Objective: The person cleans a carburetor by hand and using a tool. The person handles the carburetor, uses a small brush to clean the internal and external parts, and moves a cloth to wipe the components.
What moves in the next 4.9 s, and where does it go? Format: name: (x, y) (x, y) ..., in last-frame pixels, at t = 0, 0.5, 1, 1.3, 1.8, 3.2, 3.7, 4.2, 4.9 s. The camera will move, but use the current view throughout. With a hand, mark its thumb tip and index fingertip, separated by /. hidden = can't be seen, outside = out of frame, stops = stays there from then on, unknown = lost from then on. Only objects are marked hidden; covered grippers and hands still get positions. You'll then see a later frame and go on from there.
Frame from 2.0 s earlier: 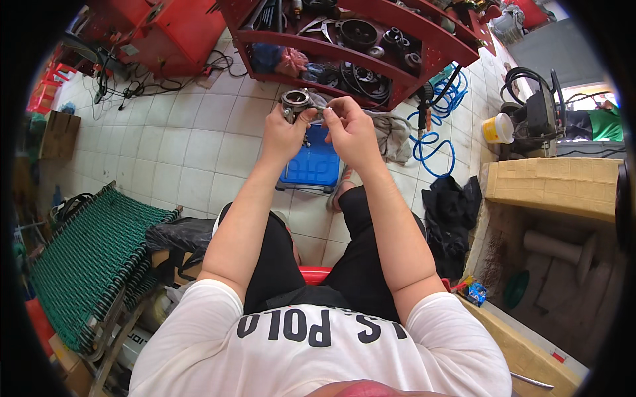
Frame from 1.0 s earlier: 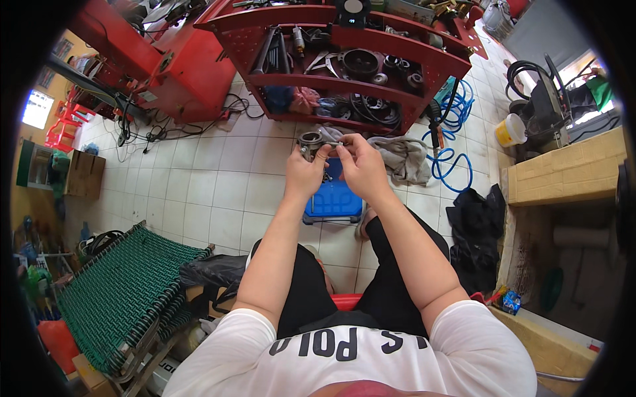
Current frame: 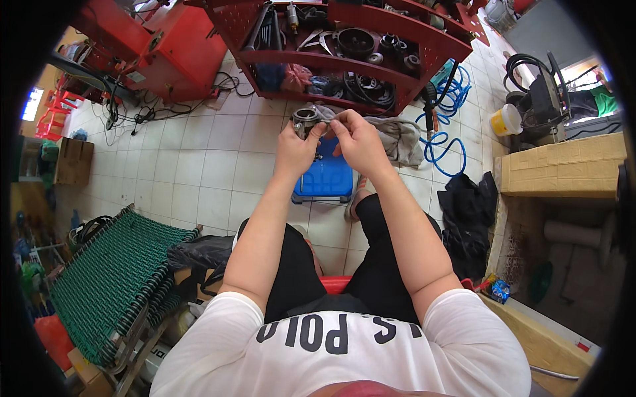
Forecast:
right hand: (332, 125)/(334, 123) (332, 123)/(333, 123) (332, 123)/(333, 124) (334, 118)/(334, 127) (331, 121)/(335, 122) (331, 124)/(337, 125) (331, 124)/(336, 127) (334, 116)/(332, 129) (338, 111)/(330, 134)

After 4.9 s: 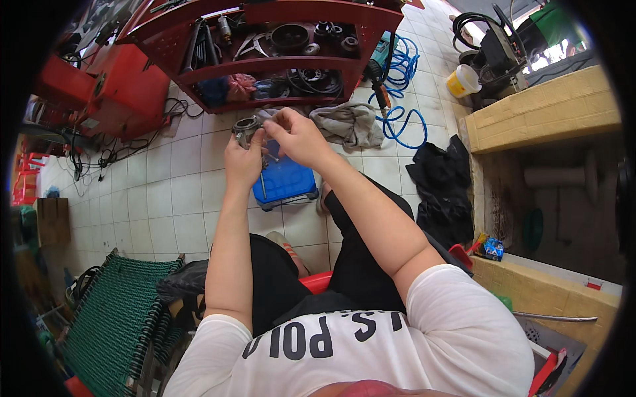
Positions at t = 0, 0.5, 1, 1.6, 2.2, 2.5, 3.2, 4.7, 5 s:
metal carburetor body: (245, 129) (249, 131) (241, 131) (244, 131) (245, 131) (244, 130) (246, 130) (259, 132) (260, 131)
left hand: (262, 129)/(259, 132) (265, 130)/(259, 133) (260, 132)/(242, 123) (259, 133)/(244, 120) (263, 134)/(247, 122) (263, 132)/(248, 121) (264, 132)/(251, 122) (273, 136)/(267, 133) (273, 134)/(265, 132)
right hand: (273, 112)/(273, 136) (271, 121)/(276, 136) (267, 116)/(267, 137) (267, 118)/(269, 138) (266, 120)/(268, 137) (268, 119)/(269, 135) (268, 121)/(269, 137) (268, 128)/(274, 149) (273, 124)/(281, 135)

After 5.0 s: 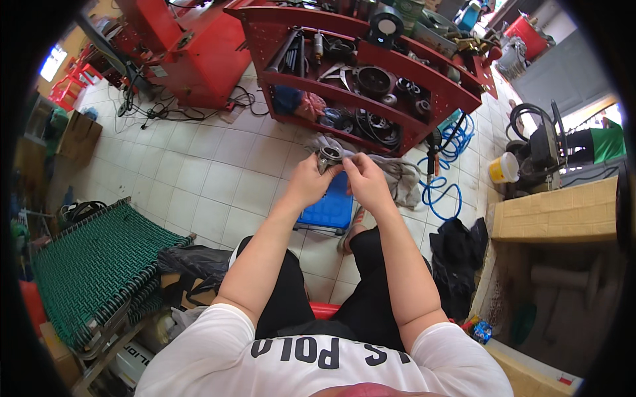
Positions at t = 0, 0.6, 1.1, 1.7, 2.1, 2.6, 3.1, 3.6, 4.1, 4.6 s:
metal carburetor body: (329, 158) (325, 150) (329, 153) (331, 155) (294, 150) (299, 144) (297, 152) (301, 155) (306, 165) (314, 172)
small steel bolt: hidden hidden hidden hidden hidden hidden hidden (352, 167) (345, 156) (336, 151)
left hand: (340, 165)/(332, 160) (335, 160)/(327, 152) (339, 161)/(330, 155) (339, 162)/(333, 154) (302, 136)/(302, 138) (275, 125)/(301, 132) (280, 129)/(294, 134) (296, 132)/(308, 137) (295, 137)/(322, 141) (307, 142)/(334, 151)
right hand: (346, 158)/(346, 169) (349, 155)/(347, 157) (347, 152)/(343, 164) (354, 150)/(346, 176) (334, 162)/(334, 178) (324, 207)/(335, 204) (324, 190)/(333, 187) (352, 168)/(356, 166) (350, 151)/(348, 149) (346, 151)/(347, 145)

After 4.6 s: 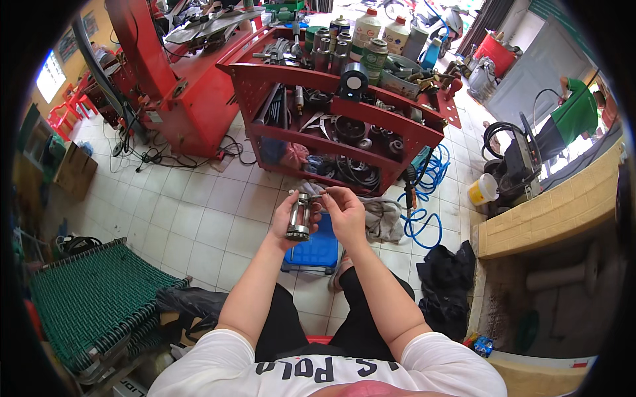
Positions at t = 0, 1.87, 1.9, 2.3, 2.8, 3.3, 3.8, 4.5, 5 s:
small steel bolt: (317, 197) (326, 205) (327, 205) (325, 205) (321, 198) (319, 197) (320, 202) stops
left hand: (292, 190)/(316, 196) (310, 209)/(320, 201) (310, 210)/(320, 201) (310, 209)/(317, 196) (303, 203)/(310, 192) (297, 200)/(310, 192) (301, 204)/(313, 194) stops
right hand: (326, 196)/(326, 190) (333, 190)/(332, 213) (334, 189)/(332, 213) (335, 190)/(333, 215) (329, 196)/(329, 195) (325, 200)/(327, 196) (327, 200)/(329, 201) stops

